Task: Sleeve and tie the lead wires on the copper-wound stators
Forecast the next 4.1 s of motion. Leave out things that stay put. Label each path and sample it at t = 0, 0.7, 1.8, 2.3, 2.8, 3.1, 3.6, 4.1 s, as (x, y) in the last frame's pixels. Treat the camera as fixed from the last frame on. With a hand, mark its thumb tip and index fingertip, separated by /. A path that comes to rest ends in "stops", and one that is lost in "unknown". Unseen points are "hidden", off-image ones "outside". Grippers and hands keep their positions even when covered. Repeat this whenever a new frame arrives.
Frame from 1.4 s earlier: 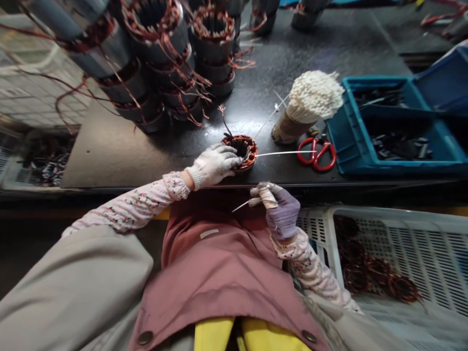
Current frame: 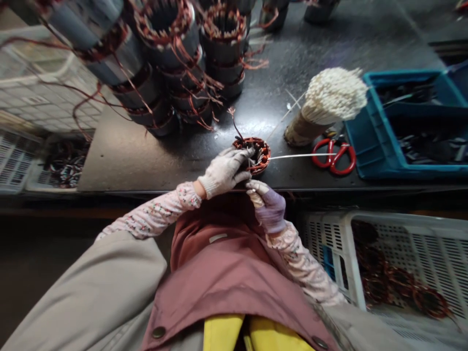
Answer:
copper-wound stator: (252, 156) (251, 152) (253, 157) (247, 157) (239, 159) stops
red-handled scissors: (333, 153) (333, 153) (333, 153) (311, 169) (288, 186) (275, 195) (293, 194) (287, 185)
white cable tie: (285, 116) (283, 115) (285, 126) (276, 122) (262, 123) (255, 124) (243, 125) hidden
white cable tie: (301, 156) (301, 153) (304, 164) (293, 154) (289, 151) (291, 153) (292, 154) (276, 125)
white cable tie: (249, 175) (253, 176) (265, 176) (252, 180) (267, 182) (266, 187) hidden hidden
left hand: (250, 172)/(253, 151) (252, 172)/(258, 171) (249, 184)/(257, 166) (236, 174)/(245, 166) (241, 179)/(240, 171) (242, 179)/(240, 173) (241, 179)/(240, 173) (234, 181)/(238, 171)
right hand: (249, 190)/(244, 187) (252, 177)/(253, 182) (338, 150)/(327, 156) unknown

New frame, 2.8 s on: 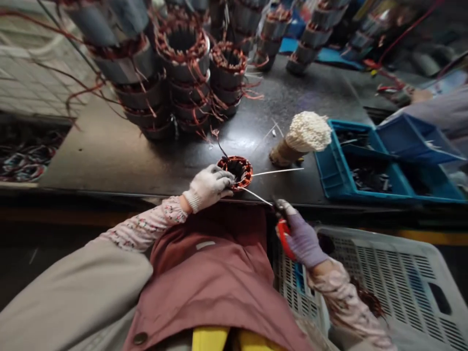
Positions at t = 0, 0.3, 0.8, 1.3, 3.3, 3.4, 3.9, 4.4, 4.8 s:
copper-wound stator: (235, 173) (237, 173) (237, 173) (235, 173) (121, 144) stops
copper-wound stator: (106, 15) (106, 15) (106, 15) (106, 15) (205, 114) (222, 158) (226, 169) (235, 170) (241, 168)
red-handled scissors: (274, 201) (263, 209) (278, 208) (272, 200) (309, 180) stops
white cable tie: (257, 144) (251, 144) (240, 143) hidden hidden hidden hidden hidden hidden
white cable tie: (278, 171) (280, 172) (280, 173) (269, 148) hidden hidden hidden hidden hidden
white cable tie: hidden hidden hidden hidden hidden hidden hidden (254, 195) (246, 205)
left hand: (235, 191)/(234, 184) (235, 191)/(234, 185) (235, 191)/(233, 186) (229, 192)/(233, 184) (215, 157)/(223, 76) (226, 183)/(235, 140) (259, 173)/(256, 174) (223, 189)/(230, 180) (232, 186)/(239, 172)

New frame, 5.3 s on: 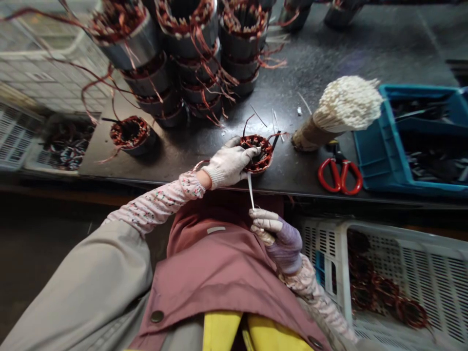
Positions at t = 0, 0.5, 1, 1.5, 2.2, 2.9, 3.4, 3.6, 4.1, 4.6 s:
copper-wound stator: (254, 155) (254, 152) (254, 153) (253, 153) (256, 156) (254, 154) (257, 162) (260, 161) stops
white cable tie: (251, 192) (254, 169) (257, 173) (255, 175) (263, 180) (268, 193) (297, 193) (311, 181) (320, 165) (318, 166)
white cable tie: hidden hidden hidden hidden hidden hidden hidden hidden (290, 187) (265, 197)
left hand: (249, 174)/(256, 150) (250, 171)/(256, 146) (256, 166)/(259, 168) (257, 166)/(260, 168) (252, 176)/(261, 150) (236, 158)/(241, 162) (245, 178)/(252, 174) (251, 176)/(258, 173) (262, 175)/(267, 170) (260, 177)/(267, 166)
right hand: (254, 227)/(254, 225) (251, 195)/(251, 194) (253, 172)/(255, 177) (251, 175)/(254, 180) (265, 184)/(268, 189) (348, 138)/(358, 132) (405, 103)/(386, 108) unknown

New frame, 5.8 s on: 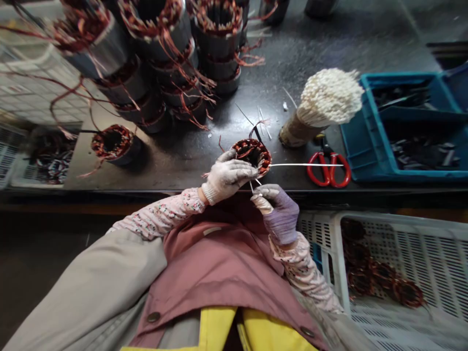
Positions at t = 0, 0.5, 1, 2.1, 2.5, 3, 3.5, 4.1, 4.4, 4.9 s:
copper-wound stator: (251, 159) (251, 159) (248, 160) (249, 159) (248, 159) (249, 159) (247, 160) (234, 161) stops
white cable tie: (305, 165) (305, 167) (304, 165) (302, 167) (301, 167) (302, 167) (289, 162) (278, 132) stops
white cable tie: (252, 186) (250, 189) (248, 181) (252, 182) (252, 186) (259, 186) (278, 181) (283, 162) (283, 165) (285, 161)
white cable tie: hidden hidden hidden hidden hidden hidden hidden hidden (389, 101) (314, 145)
left hand: (253, 178)/(256, 179) (252, 176)/(254, 178) (249, 175)/(253, 163) (250, 174)/(254, 174) (249, 174)/(252, 177) (250, 182)/(257, 178) (234, 169)/(232, 169) (223, 175)/(238, 172) (223, 175)/(239, 171) (226, 179)/(235, 168)
right hand: (254, 196)/(255, 197) (251, 191)/(251, 194) (256, 193)/(255, 194) (249, 191)/(249, 190) (246, 181)/(247, 185) (262, 199)/(261, 203) (259, 180)/(260, 166) (315, 117)/(334, 101) (309, 120)/(325, 105) (362, 99)/(353, 98)

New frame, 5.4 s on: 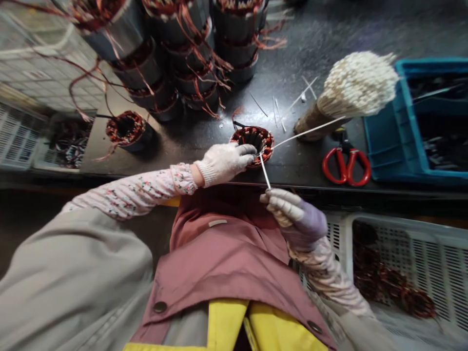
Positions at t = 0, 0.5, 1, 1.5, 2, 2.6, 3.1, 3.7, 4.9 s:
copper-wound stator: (252, 146) (254, 146) (252, 148) (253, 143) (253, 147) (253, 149) (243, 155) (242, 156) (237, 151)
red-handled scissors: (345, 160) (345, 160) (345, 160) (345, 160) (345, 160) (345, 160) (337, 184) (274, 196) (287, 175)
white cable tie: (298, 99) (294, 100) (295, 100) (297, 92) (292, 102) (297, 109) (275, 102) (274, 105) hidden
white cable tie: (307, 132) (310, 128) (308, 130) (308, 127) (309, 131) (307, 138) (294, 132) (293, 134) (288, 128)
white cable tie: (265, 173) (259, 187) (255, 165) (256, 168) (259, 175) (250, 191) (264, 193) (267, 163) hidden
left hand: (247, 167)/(254, 161) (248, 168)/(259, 150) (249, 162)/(255, 141) (256, 163)/(258, 164) (254, 164)/(258, 166) (248, 169)/(257, 155) (239, 176)/(244, 163) (239, 175)/(243, 163) (245, 168)/(261, 159)
right hand: (269, 210)/(265, 204) (263, 223)/(259, 218) (249, 180)/(246, 174) (252, 172)/(253, 175) (253, 164)/(257, 168) (326, 148)/(312, 149) (327, 186)/(336, 173) (271, 194)/(268, 177) (280, 172)/(278, 154)

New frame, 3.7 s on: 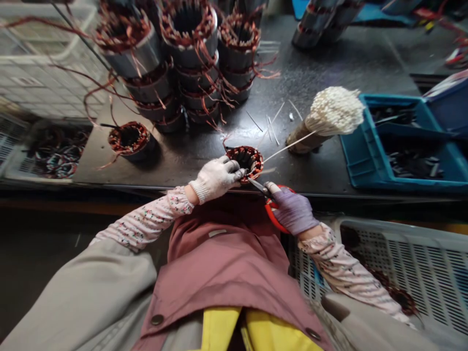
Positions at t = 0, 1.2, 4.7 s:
copper-wound stator: (244, 165) (238, 160) (145, 27)
red-handled scissors: (273, 202) (283, 184) (286, 165)
left hand: (241, 182)/(244, 171) (245, 176)/(259, 168) (156, 70)/outside
right hand: (270, 200)/(265, 184) (276, 180)/(273, 164) (233, 171)/(232, 170)

